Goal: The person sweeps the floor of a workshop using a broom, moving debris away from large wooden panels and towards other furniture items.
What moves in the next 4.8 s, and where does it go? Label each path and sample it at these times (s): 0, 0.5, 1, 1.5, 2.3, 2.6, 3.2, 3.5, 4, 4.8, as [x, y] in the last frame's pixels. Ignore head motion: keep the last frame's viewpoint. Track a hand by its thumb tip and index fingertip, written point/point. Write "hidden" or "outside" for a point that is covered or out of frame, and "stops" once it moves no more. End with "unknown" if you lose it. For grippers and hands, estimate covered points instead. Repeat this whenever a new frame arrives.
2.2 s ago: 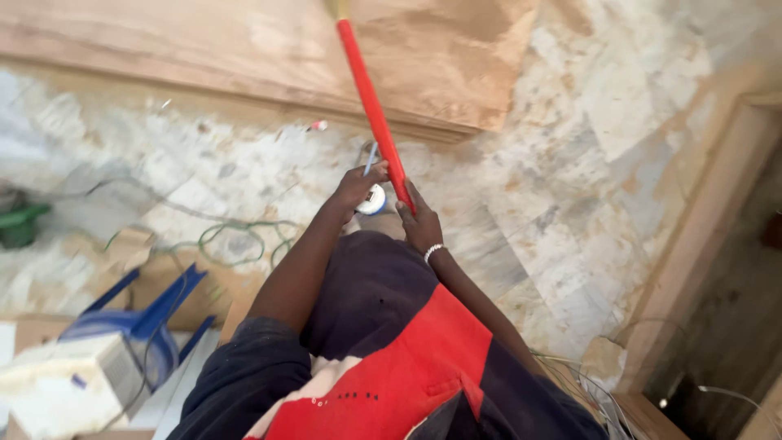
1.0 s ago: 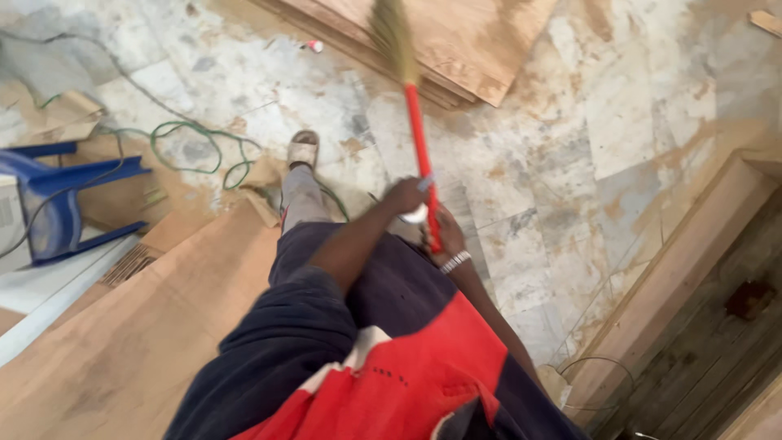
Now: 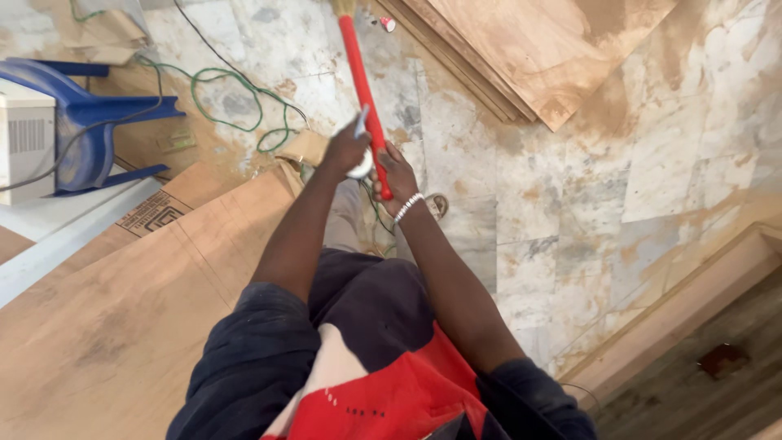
grass broom with red handle: [353, 51] [482, 180] [317, 27] [472, 187] [590, 225] [594, 232] [660, 107] [613, 105] outside [761, 78]
round white and blue tape measure: [359, 164] [470, 265] [350, 156] [447, 292] [522, 300] [528, 288] [605, 221] [582, 205] [702, 249] [728, 203]
light blue pen: [362, 121] [497, 229] [352, 109] [471, 268] [553, 276] [559, 267] [625, 180] [599, 172] [735, 220] [753, 172]
left hand: [373, 136]/[364, 114] [494, 238]/[489, 241] [362, 132]/[355, 120] [462, 284]/[465, 278] [557, 295]/[530, 296] [558, 279]/[540, 280] [639, 203]/[621, 192] [610, 194]/[596, 183] [736, 242]/[724, 223] [759, 189]/[743, 179]
right hand: [387, 154]/[387, 141] [502, 271]/[494, 250] [373, 137]/[374, 124] [475, 287]/[478, 275] [568, 350]/[576, 327] [575, 320]/[573, 301] [621, 227]/[644, 204] [608, 210]/[606, 194] [749, 257]/[745, 239] [781, 181]/[760, 174]

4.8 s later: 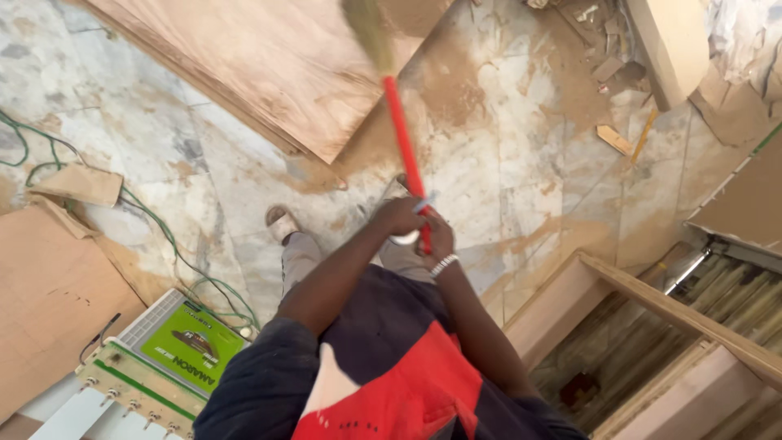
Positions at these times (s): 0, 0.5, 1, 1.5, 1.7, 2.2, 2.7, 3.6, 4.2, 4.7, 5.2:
grass broom with red handle: [397, 112] [421, 47] [443, 42] [466, 35] [515, 98] [439, 182] [360, 231] [413, 248] [358, 251] [331, 280] [408, 242]
round white and blue tape measure: [406, 235] [431, 222] [440, 200] [450, 163] [475, 231] [429, 282] [407, 324] [449, 333] [413, 324] [415, 355] [454, 315]
light blue pen: [424, 203] [439, 179] [443, 159] [464, 126] [494, 196] [443, 251] [404, 291] [447, 300] [419, 299] [440, 332] [457, 283]
left hand: [425, 220]/[423, 210] [454, 195]/[452, 170] [456, 173]/[453, 157] [475, 142]/[467, 142] [501, 208]/[496, 207] [448, 265]/[447, 262] [417, 302]/[417, 296] [457, 313]/[456, 301] [426, 306]/[424, 307] [436, 350]/[436, 338] [464, 299]/[458, 302]
right hand: [433, 212]/[425, 205] [454, 191]/[453, 174] [458, 169]/[456, 153] [474, 136]/[466, 126] [504, 207]/[505, 194] [452, 269]/[452, 254] [423, 306]/[420, 286] [463, 314]/[459, 289] [415, 329]/[408, 318] [433, 383]/[432, 355] [478, 303]/[475, 286]

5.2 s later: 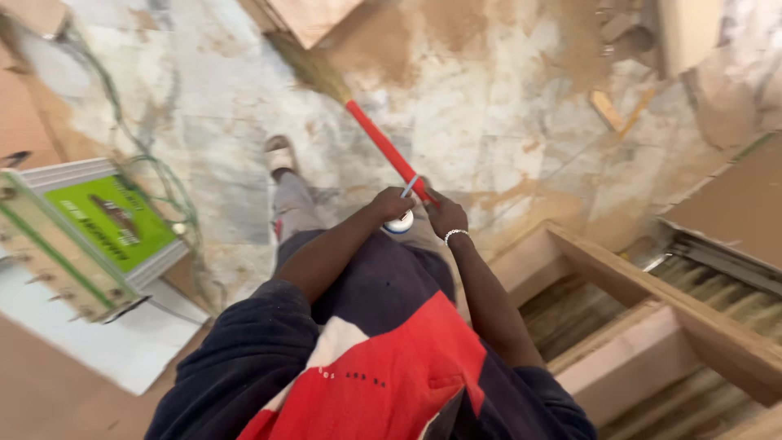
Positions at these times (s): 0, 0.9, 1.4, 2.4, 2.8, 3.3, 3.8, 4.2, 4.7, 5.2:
grass broom with red handle: [367, 122] [373, 154] [436, 124] [521, 7] [584, 14] [520, 103] [535, 95] [541, 41] [558, 87] [609, 34]
round white and blue tape measure: [398, 221] [373, 221] [382, 208] [423, 177] [523, 149] [505, 155] [538, 151] [530, 131] [537, 80] [491, 26]
light blue pen: [409, 187] [372, 184] [372, 175] [401, 148] [509, 112] [488, 116] [524, 115] [526, 84] [553, 40] [524, 0]
left hand: [413, 204]/[406, 210] [383, 195]/[386, 204] [381, 188]/[380, 172] [415, 146]/[417, 145] [523, 124]/[525, 122] [505, 131]/[506, 126] [541, 124]/[541, 127] [540, 99]/[540, 98] [560, 54]/[560, 62] [522, 16]/[516, 30]
right hand: [425, 204]/[427, 189] [435, 250]/[435, 225] [487, 204]/[484, 186] [561, 81]/[559, 72] [655, 121]/[643, 111] [599, 172]/[596, 157] [636, 179]/[636, 151] [615, 102]/[612, 98] [614, 207]/[623, 191] [563, 136]/[575, 142]

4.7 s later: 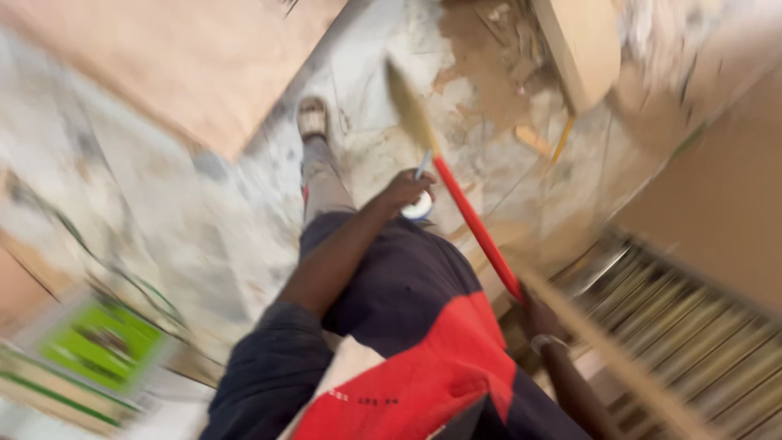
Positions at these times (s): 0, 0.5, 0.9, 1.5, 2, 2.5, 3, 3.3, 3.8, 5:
grass broom with red handle: [450, 183] [479, 139] [389, 249] [398, 269] [448, 216] [237, 370] [449, 198] [436, 296] [486, 199] [547, 220]
round white and blue tape measure: [417, 204] [361, 173] [324, 241] [322, 221] [370, 183] [266, 245] [347, 163] [386, 196] [389, 199] [450, 230]
light blue pen: [423, 166] [387, 140] [364, 231] [339, 230] [403, 196] [293, 267] [381, 179] [420, 212] [418, 195] [475, 212]
left hand: [430, 181]/[435, 181] [386, 159]/[388, 165] [350, 242]/[348, 245] [326, 231]/[335, 241] [388, 202]/[391, 199] [282, 263]/[285, 262] [362, 181]/[368, 180] [404, 210]/[406, 210] [411, 203]/[411, 201] [471, 227]/[469, 221]
right hand: [509, 296]/[519, 274] [451, 246]/[466, 243] [294, 324]/[307, 324] [322, 256]/[328, 262] [323, 248]/[337, 257] [222, 331]/[215, 328] [349, 223]/[366, 230] [346, 275]/[355, 284] [409, 225]/[425, 234] [476, 292]/[493, 292]

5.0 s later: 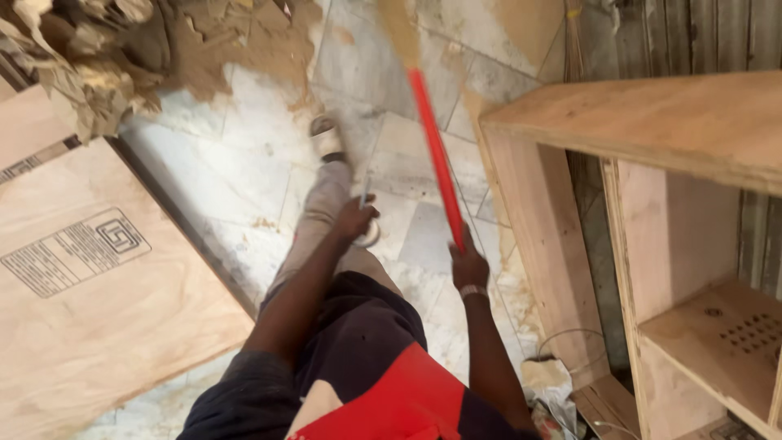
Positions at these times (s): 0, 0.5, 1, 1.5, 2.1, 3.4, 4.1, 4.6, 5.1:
grass broom with red handle: [424, 104] [392, 29] [511, 46] [433, 111] [377, 191] [509, 392] [425, 296] [268, 318] [203, 240]
round white and blue tape measure: [367, 231] [383, 168] [409, 136] [431, 192] [368, 279] [476, 432] [407, 371] [287, 351] [301, 300]
light blue pen: [364, 192] [379, 130] [406, 95] [416, 159] [335, 256] [494, 407] [412, 348] [248, 346] [266, 277]
left hand: [373, 210]/[374, 198] [391, 142]/[390, 129] [411, 109]/[416, 101] [430, 166]/[427, 155] [356, 262]/[355, 247] [493, 422]/[496, 406] [413, 359]/[416, 347] [257, 343]/[265, 326] [287, 280]/[294, 277]
right hand: [449, 239]/[464, 217] [435, 150]/[449, 120] [485, 161]/[493, 152] [504, 212]/[487, 201] [450, 266]/[446, 242] outside [448, 367]/[443, 351] [360, 369]/[359, 368] [303, 253]/[313, 265]

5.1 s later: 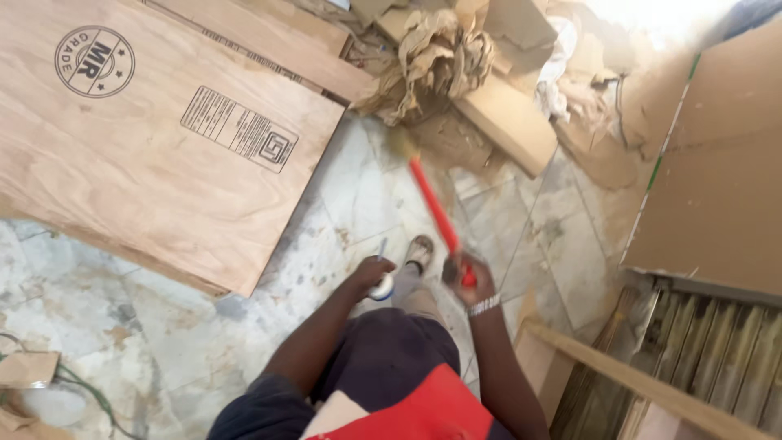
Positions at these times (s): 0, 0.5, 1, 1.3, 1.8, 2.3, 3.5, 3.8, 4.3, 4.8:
grass broom with red handle: [426, 189] [515, 61] [408, 133] [506, 66] [471, 38] outside [469, 92] [407, 191] [465, 165] [292, 318]
round white and blue tape measure: [381, 286] [403, 224] [421, 208] [415, 167] [456, 123] [517, 100] [526, 156] [492, 185] [407, 299] [348, 329]
light blue pen: [381, 249] [390, 185] [409, 175] [403, 135] [449, 85] [493, 62] [502, 122] [458, 156] [360, 299] [307, 339]
left hand: [393, 264]/[394, 268] [406, 199]/[410, 199] [425, 187]/[426, 193] [418, 147]/[422, 146] [458, 86]/[459, 105] [522, 65]/[511, 84] [531, 133]/[521, 130] [492, 165]/[484, 160] [391, 281]/[378, 272] [330, 319]/[324, 312]
right hand: [463, 251]/[462, 262] [533, 173]/[529, 151] [507, 216]/[499, 199] [551, 146]/[554, 135] [553, 136]/[547, 112] [574, 106]/[563, 64] [560, 155]/[564, 145] [514, 194]/[492, 174] [481, 178]/[475, 173] [333, 287]/[332, 290]

